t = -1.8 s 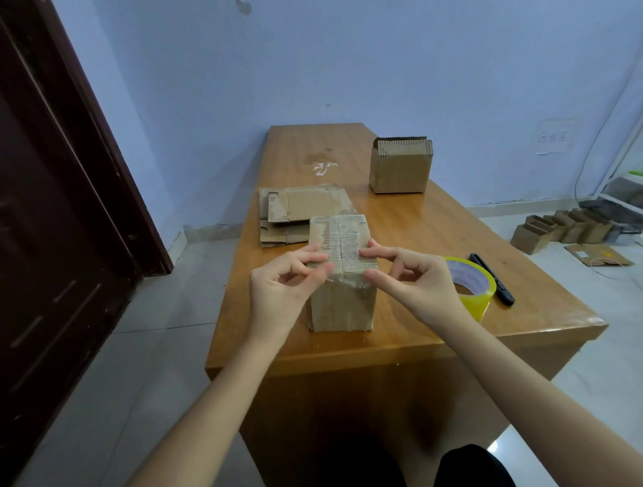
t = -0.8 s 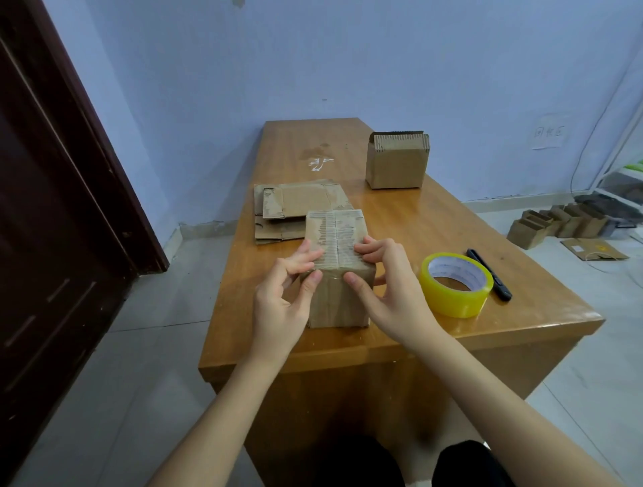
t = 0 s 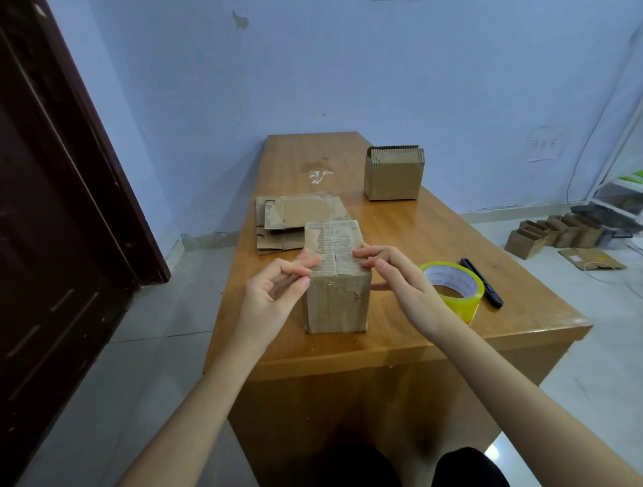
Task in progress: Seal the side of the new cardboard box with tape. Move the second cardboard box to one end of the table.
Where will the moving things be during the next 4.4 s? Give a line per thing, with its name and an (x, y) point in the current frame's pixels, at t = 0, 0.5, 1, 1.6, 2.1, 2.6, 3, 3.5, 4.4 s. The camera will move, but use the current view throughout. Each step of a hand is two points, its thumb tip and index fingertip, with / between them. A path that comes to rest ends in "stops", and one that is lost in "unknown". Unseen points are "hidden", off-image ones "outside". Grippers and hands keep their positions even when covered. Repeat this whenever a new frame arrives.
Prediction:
small taped cardboard box: (337, 277) (335, 279) (332, 281) (353, 186) (380, 183) (414, 174) (417, 191) (409, 199) (400, 186)
left hand: (308, 281)/(313, 276) (311, 203)/(317, 208) (328, 217)/(311, 229) (318, 113)/(314, 145) (347, 150)/(338, 156) (375, 182)/(373, 166) (395, 214)/(380, 196) (398, 214)/(379, 202) (393, 205)/(363, 193)
right hand: (374, 261)/(362, 271) (367, 253)/(383, 262) (362, 256)/(370, 287) (410, 157)/(394, 184) (427, 159)/(428, 164) (456, 176)/(458, 170) (442, 196)/(460, 175) (424, 205)/(442, 192) (422, 199)/(425, 197)

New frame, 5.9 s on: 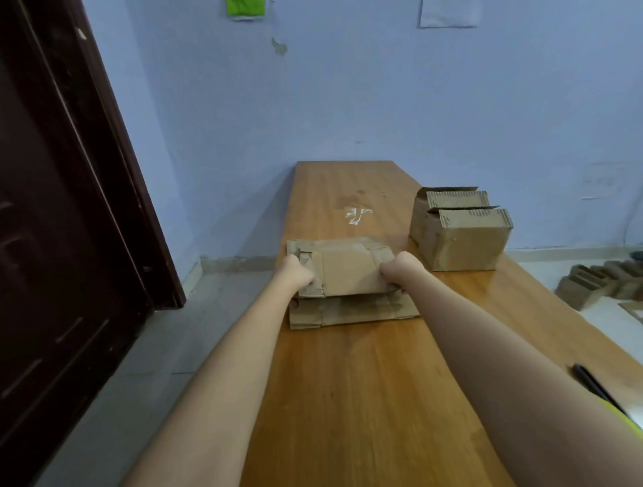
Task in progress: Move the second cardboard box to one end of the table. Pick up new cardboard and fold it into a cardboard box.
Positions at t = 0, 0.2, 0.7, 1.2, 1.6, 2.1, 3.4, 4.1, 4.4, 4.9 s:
larger foldable cardboard box: (346, 271) (341, 271) (343, 261) (384, 250) (406, 241) (423, 305) (401, 402) (420, 455) (415, 449) (420, 454)
left hand: (308, 280)/(298, 271) (305, 291)/(289, 269) (294, 246)/(250, 228) (323, 225)/(289, 224) (324, 221)/(297, 220) (430, 325)/(317, 262) (392, 413)/(344, 336) (365, 370)/(337, 303) (365, 389)/(364, 326) outside/(351, 332)
right hand: (388, 271)/(394, 271) (383, 264)/(391, 255) (388, 221)/(401, 209) (458, 173)/(479, 178) (491, 225)/(486, 222) (497, 285)/(499, 277) (508, 379)/(498, 350) (557, 332)/(501, 375) (519, 337)/(491, 363) (495, 446)/(484, 337)

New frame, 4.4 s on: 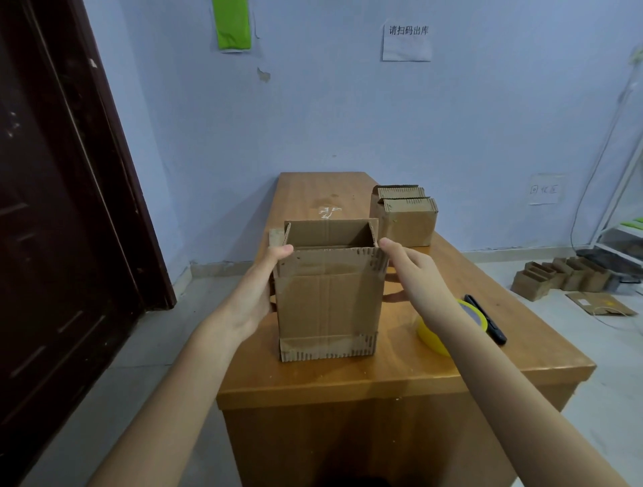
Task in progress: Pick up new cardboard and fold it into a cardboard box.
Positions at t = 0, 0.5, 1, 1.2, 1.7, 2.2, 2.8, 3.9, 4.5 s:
larger foldable cardboard box: (330, 293) (332, 295) (334, 295) (335, 295) (336, 297) (338, 301) (338, 301) (327, 283) (334, 309)
left hand: (297, 245)/(308, 243) (312, 305)/(299, 241) (305, 296)/(308, 253) (293, 259)/(301, 256) (288, 256)/(281, 220) (289, 259)/(294, 253) (298, 257)/(286, 258) (280, 338)/(284, 308) (293, 325)/(277, 276)
right hand: (382, 235)/(370, 250) (369, 287)/(373, 244) (372, 297)/(371, 255) (386, 265)/(375, 255) (378, 259)/(385, 229) (380, 259)/(375, 246) (376, 249)/(379, 252) (362, 329)/(357, 287) (370, 366)/(362, 299)

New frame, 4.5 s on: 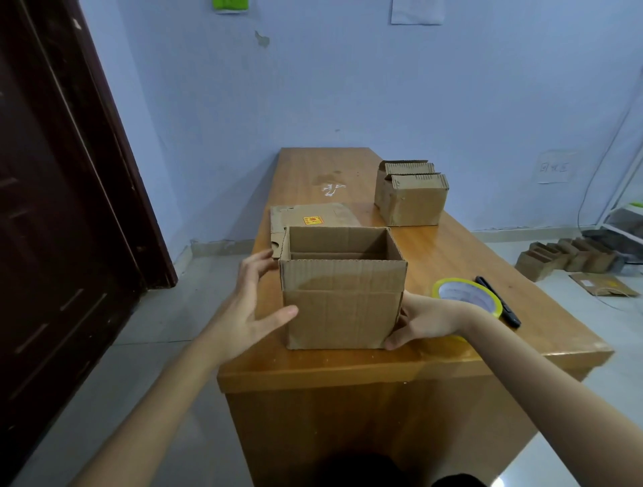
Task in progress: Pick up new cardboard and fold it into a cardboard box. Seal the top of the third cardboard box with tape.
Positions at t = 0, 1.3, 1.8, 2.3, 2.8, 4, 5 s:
larger foldable cardboard box: (342, 291) (339, 294) (340, 295) (341, 295) (342, 294) (359, 300) (351, 301)
yellow tape roll: (466, 303) (466, 303) (466, 303) (466, 303) (466, 303) (481, 281) (345, 206)
left hand: (299, 309)/(281, 256) (305, 284)/(297, 225) (317, 311)/(307, 253) (293, 265)/(301, 259) (300, 271)/(281, 211) (315, 265)/(329, 251) (322, 217)/(325, 227)
right hand: (379, 350)/(370, 281) (388, 275)/(373, 248) (378, 308)/(374, 257) (388, 268)/(381, 274) (382, 269)/(388, 226) (449, 289)/(479, 244) (359, 198)/(357, 203)

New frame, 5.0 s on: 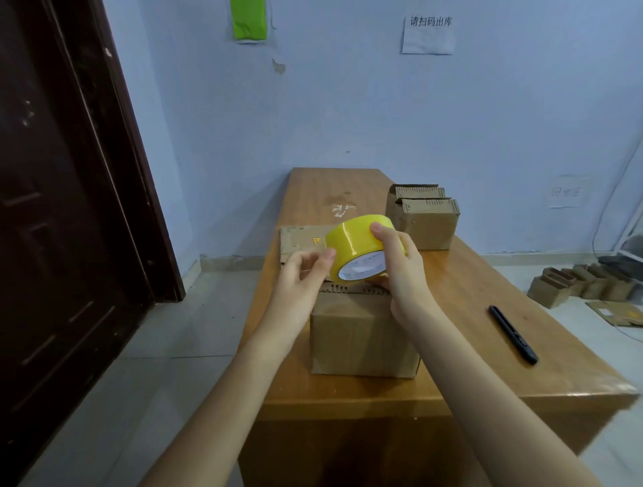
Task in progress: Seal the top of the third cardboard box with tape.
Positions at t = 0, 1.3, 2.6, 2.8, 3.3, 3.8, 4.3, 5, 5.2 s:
yellow tape roll: (361, 247) (353, 250) (353, 254) (360, 254) (366, 243) (362, 254) (367, 261) (380, 257) (381, 258)
left hand: (333, 246)/(336, 254) (309, 256)/(320, 266) (299, 237)/(301, 266) (307, 250)/(315, 276) (322, 239)/(316, 272) (309, 253)/(316, 285) (270, 258)/(273, 282) (315, 275)/(324, 298) (315, 277)/(323, 304)
right hand: (371, 227)/(368, 231) (345, 243)/(367, 222) (367, 249)/(364, 239) (368, 241)/(382, 232) (383, 236)/(380, 213) (377, 237)/(373, 243) (378, 244)/(382, 244) (388, 250)/(400, 237) (392, 255)/(401, 239)

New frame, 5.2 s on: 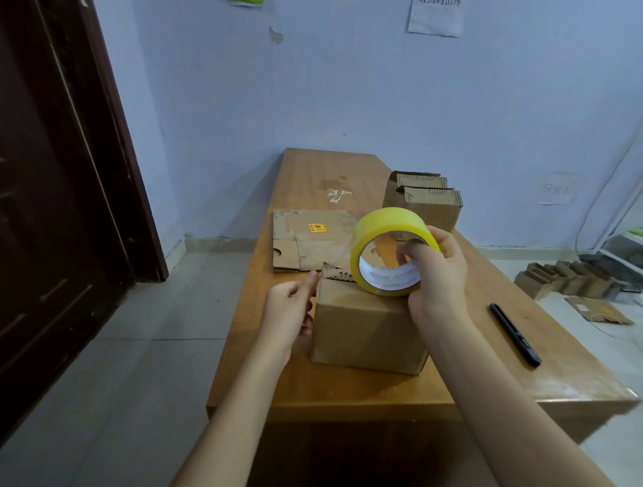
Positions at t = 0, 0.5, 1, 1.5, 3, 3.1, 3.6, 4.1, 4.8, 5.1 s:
larger foldable cardboard box: (367, 323) (367, 323) (367, 323) (367, 323) (367, 323) (367, 323) (367, 323) (367, 323) (382, 328) (385, 326)
yellow tape roll: (394, 252) (391, 253) (397, 250) (395, 250) (387, 253) (388, 253) (384, 251) stops
left hand: (314, 268)/(320, 297) (313, 270)/(314, 301) (301, 302)/(303, 300) (336, 257)/(317, 268) (315, 274)/(315, 271) (311, 271)/(311, 267) (318, 275)/(313, 282) (295, 283)/(305, 270) (372, 292)/(334, 260) (362, 295)/(329, 280)
right hand: (401, 248)/(413, 231) (397, 252)/(408, 234) (406, 252)/(416, 240) (401, 251)/(412, 238) (396, 253)/(405, 238) (396, 253)/(405, 238) (393, 252)/(401, 237) (391, 253)/(399, 239) (389, 250)/(395, 240) (394, 249)/(400, 249)

